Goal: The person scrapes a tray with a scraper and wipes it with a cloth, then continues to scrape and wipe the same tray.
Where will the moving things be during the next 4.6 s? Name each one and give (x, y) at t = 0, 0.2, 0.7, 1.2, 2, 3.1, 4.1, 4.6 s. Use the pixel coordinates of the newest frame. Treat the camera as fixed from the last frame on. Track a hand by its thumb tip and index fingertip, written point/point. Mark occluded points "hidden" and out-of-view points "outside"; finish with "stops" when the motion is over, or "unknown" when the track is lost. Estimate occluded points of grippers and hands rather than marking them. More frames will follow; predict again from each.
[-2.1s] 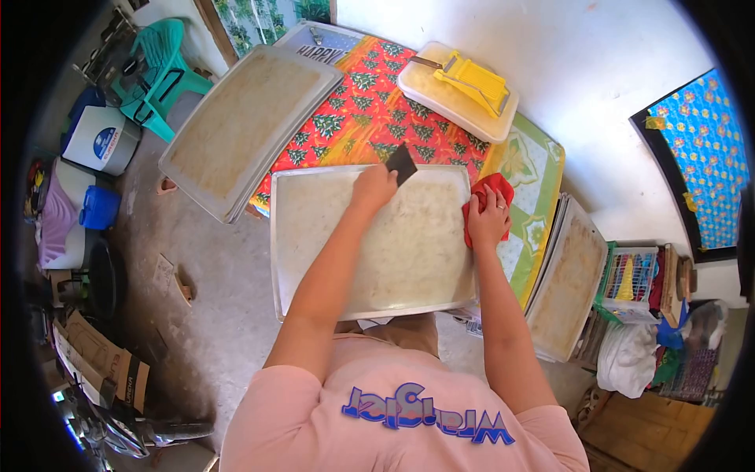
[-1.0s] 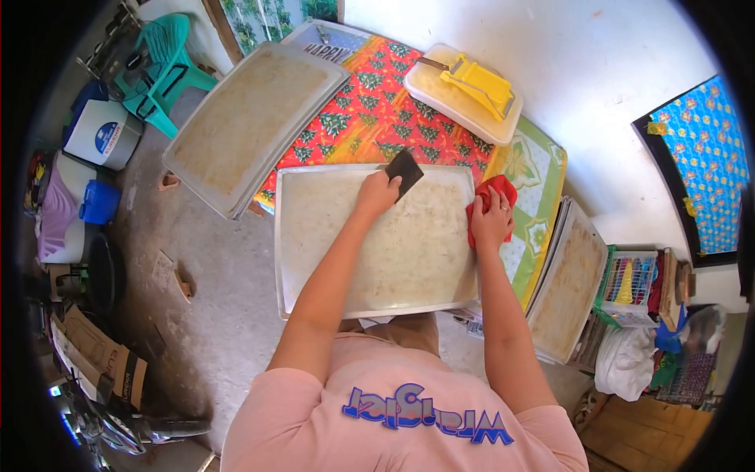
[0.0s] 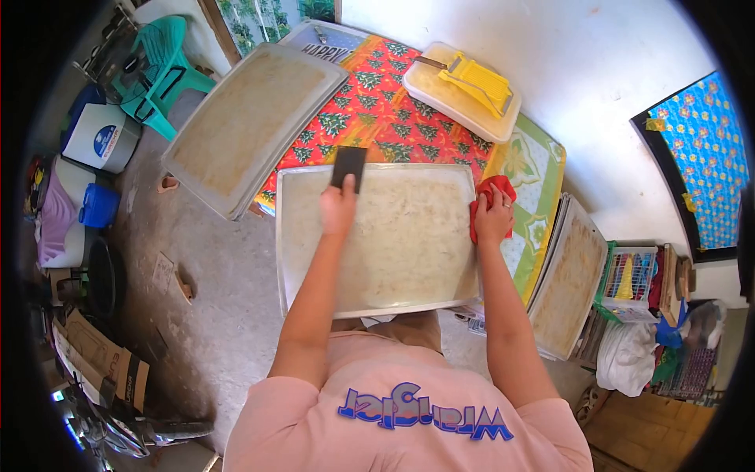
black square scraper: (348, 168) (328, 167) (325, 168) (339, 170) (392, 152) (393, 145) (354, 149) (328, 164)
red cloth: (493, 204) (486, 206) (445, 182) (474, 202) (478, 201) hidden (475, 200) (415, 176)
left hand: (353, 177)/(350, 189) (331, 173)/(335, 176) (326, 175)/(334, 180) (342, 176)/(344, 190) (385, 154)/(379, 144) (388, 147)/(381, 142) (350, 155)/(347, 160) (327, 168)/(337, 174)
right hand: (482, 196)/(492, 186) (477, 192)/(484, 181) (432, 180)/(434, 166) (469, 193)/(476, 182) (461, 196)/(470, 182) unknown

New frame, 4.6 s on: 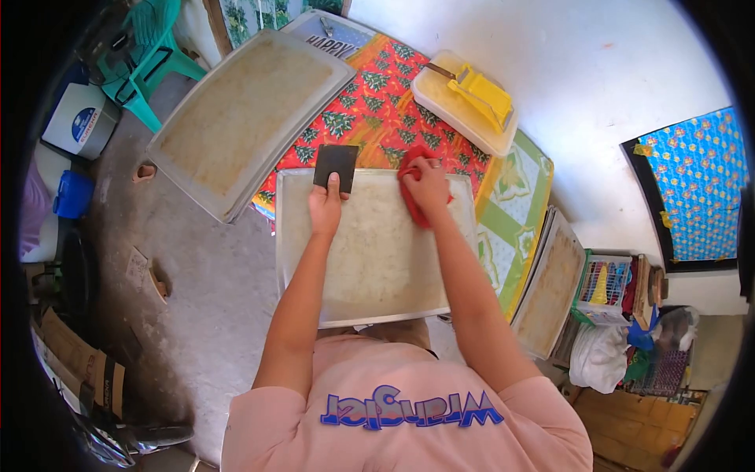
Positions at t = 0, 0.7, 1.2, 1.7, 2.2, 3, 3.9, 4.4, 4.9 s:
red cloth: (419, 185) (422, 184) (417, 182) (417, 183) (411, 185) (432, 185) (464, 198) (427, 189) (470, 244)
right hand: (407, 177)/(413, 169) (410, 176)/(412, 169) (405, 176)/(406, 169) (407, 174)/(408, 167) (397, 174)/(396, 167) (425, 183)/(424, 170) (452, 183)/(456, 185) (414, 184)/(420, 170) (468, 237)/(472, 228)

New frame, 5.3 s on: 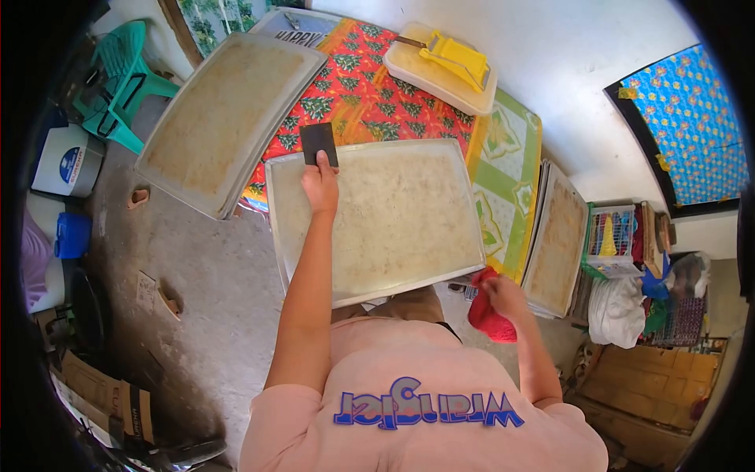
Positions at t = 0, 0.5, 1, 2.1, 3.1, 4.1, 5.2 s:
black square scraper: (319, 144) (317, 145) (315, 145) (314, 143) (316, 142) (261, 207) (265, 229)
red cloth: (491, 309) (425, 164) (443, 161) (376, 214) (443, 151) (473, 179) (317, 241)
left hand: (322, 151)/(330, 165) (317, 150)/(329, 161) (314, 151)/(327, 157) (312, 147)/(321, 149) (318, 149)/(327, 158) (253, 217)/(257, 211) (256, 240)/(268, 225)
right hand: (490, 279)/(490, 277) (412, 160)/(419, 146) (424, 149)/(432, 138) (357, 221)/(355, 200) (430, 140)/(438, 127) (475, 149)/(476, 143) (295, 265)/(284, 244)

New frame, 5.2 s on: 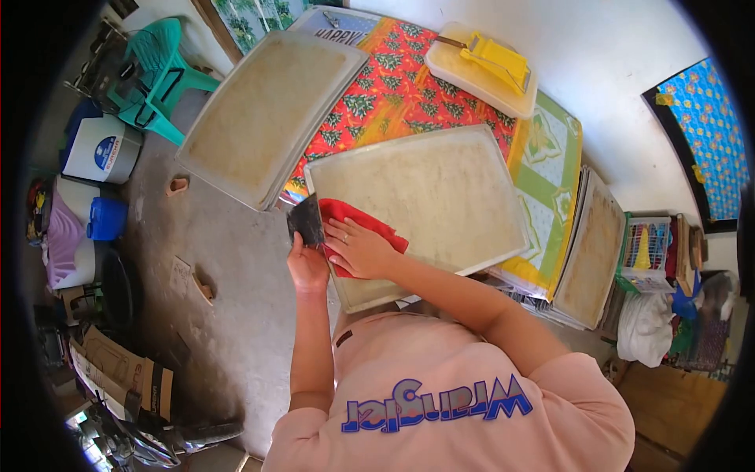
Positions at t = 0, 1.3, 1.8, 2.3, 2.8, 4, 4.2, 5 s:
black square scraper: (306, 222) (320, 199) (322, 198) (321, 197) (317, 201) (316, 216) (364, 161) (381, 114)
red cloth: (356, 236) (492, 246) (443, 170) (503, 193) (523, 295) (511, 232) (523, 234) (523, 235)
left hand: (296, 232)/(309, 218) (311, 206)/(321, 200) (312, 204)/(320, 200) (314, 202)/(319, 202) (307, 210)/(313, 205) (311, 226)/(316, 228) (353, 159)/(359, 172) (351, 216)/(338, 206)
right hand: (333, 259)/(324, 237) (494, 246)/(486, 232) (421, 173)/(421, 153) (490, 180)/(498, 167) (528, 269)/(528, 264) (494, 227)/(497, 212) (514, 222)/(522, 210) (516, 222)/(521, 212)

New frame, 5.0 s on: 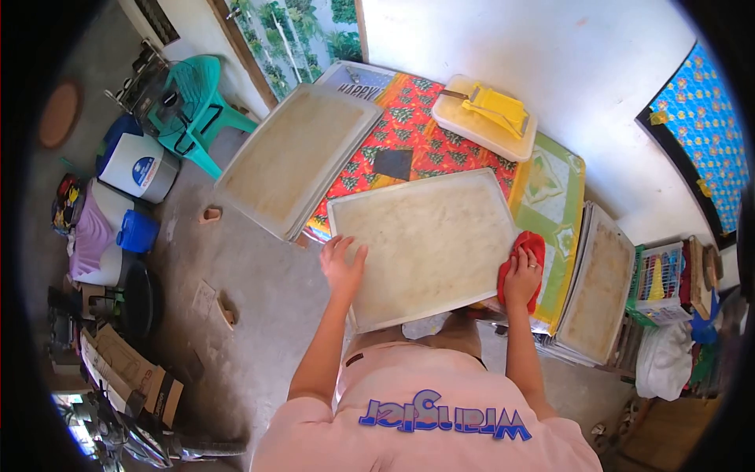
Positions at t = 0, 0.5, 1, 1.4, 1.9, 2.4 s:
red cloth: (521, 270) (485, 265) stops
left hand: (362, 250)/(352, 241) (329, 222)/(326, 233) stops
right hand: (514, 258)/(519, 249) (471, 258)/(473, 247) stops

